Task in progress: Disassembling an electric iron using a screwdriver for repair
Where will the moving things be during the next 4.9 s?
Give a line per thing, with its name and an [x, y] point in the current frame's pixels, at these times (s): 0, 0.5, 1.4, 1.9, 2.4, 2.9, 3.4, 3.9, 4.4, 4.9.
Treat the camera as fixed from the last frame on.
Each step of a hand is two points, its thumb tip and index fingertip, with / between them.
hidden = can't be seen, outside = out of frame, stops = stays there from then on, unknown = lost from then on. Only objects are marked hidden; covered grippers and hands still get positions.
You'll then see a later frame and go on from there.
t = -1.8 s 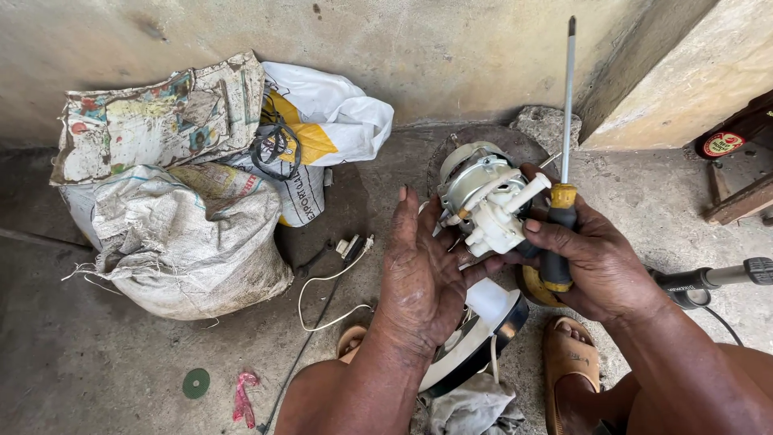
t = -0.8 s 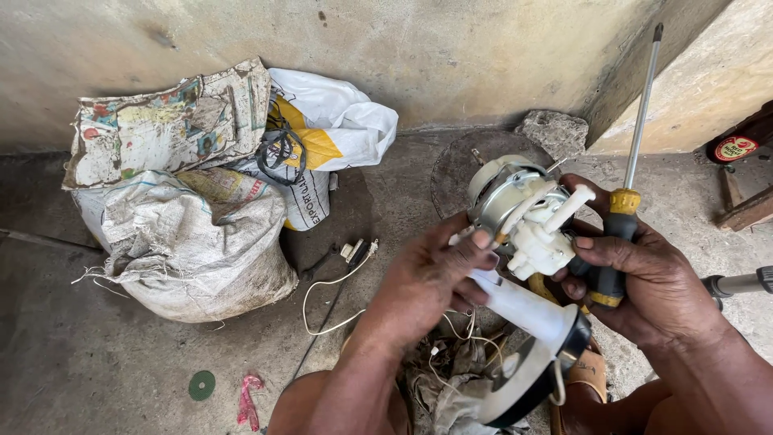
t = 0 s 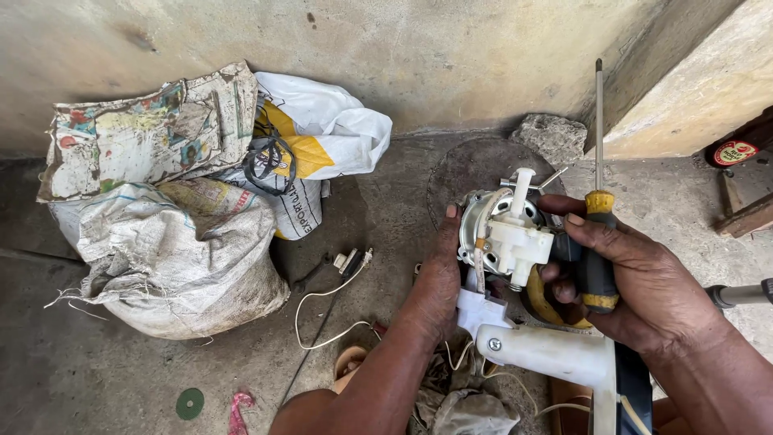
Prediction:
fan motor with white neck and black-backed control housing: [495, 308] [482, 315] [482, 319] [479, 322] [490, 319] [494, 326] [496, 336] [487, 343] [484, 329] [481, 344]
screwdriver with black and yellow handle: [599, 201] [594, 198] [593, 206] [595, 211] [598, 240] [592, 269] [600, 296] [607, 329] [586, 263] [599, 239]
left hand: [451, 209]/[498, 231] [428, 212]/[487, 226] [427, 216]/[488, 229] [426, 218]/[489, 236] [427, 230]/[487, 228] [430, 245]/[474, 249] [440, 306]/[477, 269] [441, 371]/[486, 280] [419, 245]/[460, 268] [401, 222]/[450, 242]
right hand: [571, 225]/[546, 205] [573, 225]/[538, 207] [571, 236]/[536, 219] [574, 242]/[541, 224] [573, 277]/[543, 246] [557, 316]/[541, 277] [561, 343]/[547, 298] [559, 385]/[549, 343] [562, 307]/[533, 266] [568, 272]/[546, 241]

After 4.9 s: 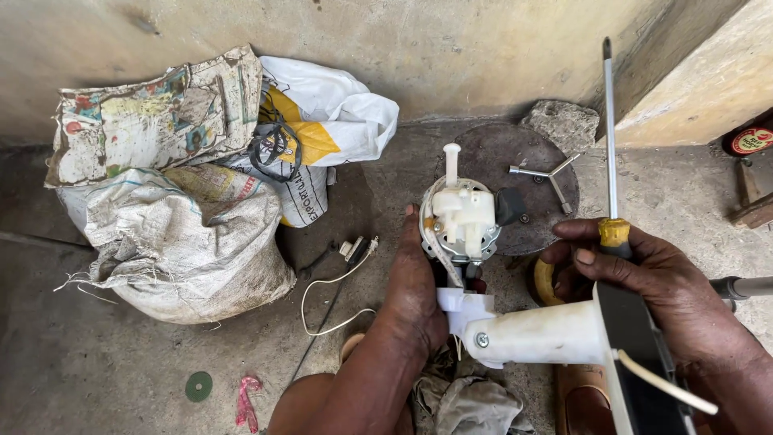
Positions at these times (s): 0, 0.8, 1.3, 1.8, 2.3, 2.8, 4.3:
fan motor with white neck and black-backed control housing: [489, 332] [522, 318] [525, 315] [526, 296] [527, 346] [559, 298] [518, 288]
screwdriver with black and yellow handle: [614, 227] [628, 204] [620, 199] [624, 219] [692, 284] [707, 240] [569, 317]
left hand: [408, 208]/[458, 229] [425, 219]/[476, 232] [422, 226]/[469, 228] [404, 199]/[451, 195] [413, 232]/[475, 230] [453, 217]/[456, 190] [544, 301]/[530, 254]
right hand: [581, 261]/[558, 229] [605, 229]/[572, 206] [600, 219]/[566, 207] [666, 234]/[632, 246] [723, 369]/[604, 264] [739, 307]/[633, 238] [597, 262]/[553, 259]

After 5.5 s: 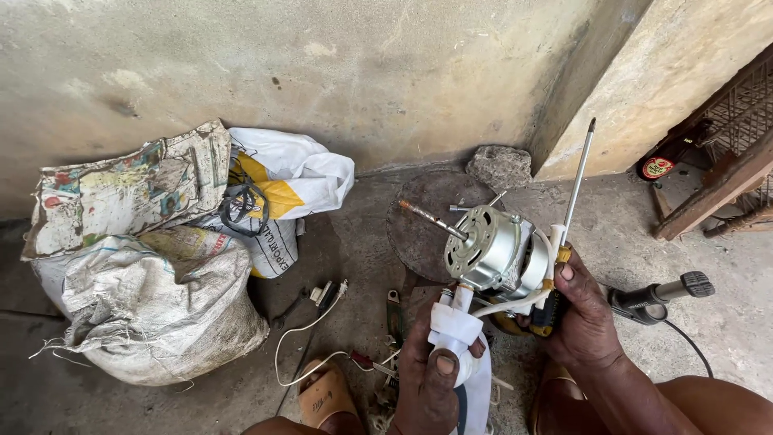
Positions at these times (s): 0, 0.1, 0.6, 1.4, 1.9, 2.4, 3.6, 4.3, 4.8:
fan motor with white neck and black-backed control housing: [461, 308] [456, 310] [426, 308] [393, 309] [405, 299] [421, 328] [534, 366] [492, 373] [484, 369]
screwdriver with black and yellow handle: [562, 251] [558, 251] [532, 256] [531, 267] [525, 328] [535, 379] [628, 344] [632, 351] [558, 354]
left hand: [444, 358]/[443, 299] [437, 355]/[435, 296] [385, 314]/[441, 300] [343, 269]/[370, 274] [352, 260]/[379, 261] [401, 307]/[353, 267] [476, 391]/[505, 425] [472, 369]/[485, 352] [463, 362]/[475, 343]
right hand: [558, 272]/[539, 249] [552, 270]/[533, 241] [519, 270]/[516, 262] [516, 272]/[515, 262] [515, 336]/[505, 320] [558, 385]/[545, 381] [590, 386]/[594, 378] [619, 392]/[601, 341] [546, 390]/[549, 363]

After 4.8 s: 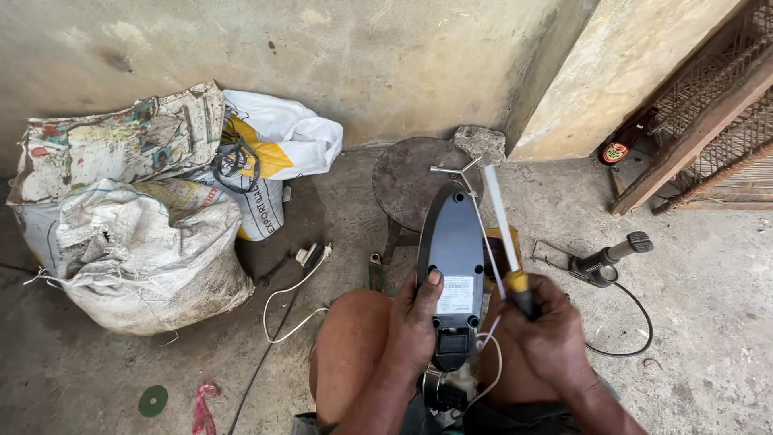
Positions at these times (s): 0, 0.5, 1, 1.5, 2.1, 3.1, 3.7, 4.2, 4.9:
fan motor with white neck and black-backed control housing: [453, 288] [463, 296] [470, 294] [465, 294] [469, 294] [466, 292] stops
screwdriver with black and yellow handle: [516, 278] [600, 346] [621, 374] [558, 321] [580, 321] [560, 296] [563, 284] [557, 294] [553, 280]
left hand: [435, 278]/[446, 270] [442, 286]/[455, 276] [453, 283]/[461, 286] [450, 278]/[458, 281] [455, 276]/[463, 279] [452, 274]/[460, 279] [451, 273]/[458, 282] [449, 271]/[455, 281] [449, 270]/[457, 275]
right hand: [505, 309]/[509, 287] [608, 393]/[625, 349] [655, 414]/[648, 376] [567, 345]/[574, 322] [591, 334]/[602, 318] [612, 322]/[569, 299] [566, 307]/[586, 245] [590, 323]/[570, 287] [567, 284]/[570, 252]

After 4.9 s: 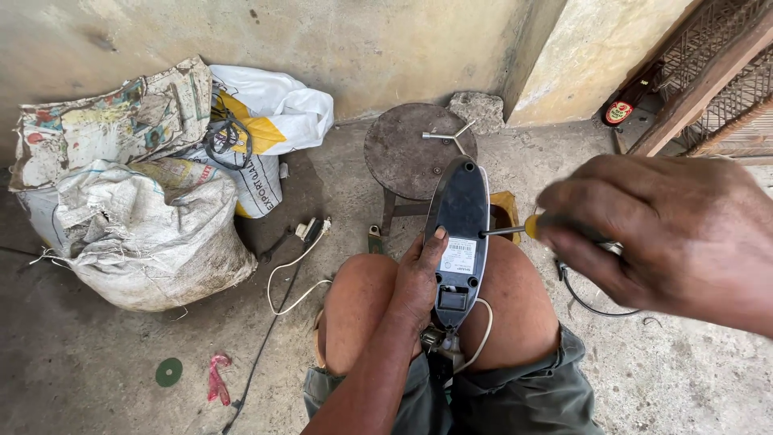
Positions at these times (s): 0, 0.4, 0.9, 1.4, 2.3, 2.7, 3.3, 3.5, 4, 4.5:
screwdriver with black and yellow handle: [534, 227] [529, 224] [536, 225] [544, 210] [529, 233] [531, 230] [537, 223] [540, 220] [535, 225] [546, 228]
right hand: [548, 230]/[550, 198] [553, 229]/[543, 183] [568, 244]/[532, 187] [544, 229]/[554, 151] [561, 252]/[531, 201] [570, 246]/[532, 207] [559, 229]/[549, 191] [561, 245]/[550, 187] [561, 236]/[552, 195] [567, 258]/[562, 190]

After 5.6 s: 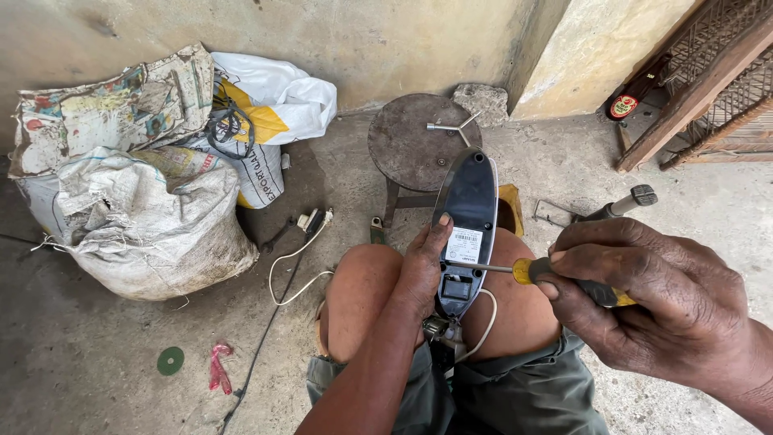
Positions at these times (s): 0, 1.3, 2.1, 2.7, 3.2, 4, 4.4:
fan motor with white neck and black-backed control housing: [464, 242] [465, 241] [464, 240] [462, 237] [462, 213] [461, 225] [458, 231]
screwdriver with black and yellow handle: [524, 271] [471, 291] [487, 287] [482, 283] [476, 278] [464, 280] hidden
right hand: [548, 287]/[554, 267] [481, 335]/[472, 303] [486, 309]/[525, 275] [474, 329]/[491, 291] [467, 320]/[452, 242] [486, 328]/[461, 270] [494, 318]/[471, 284]

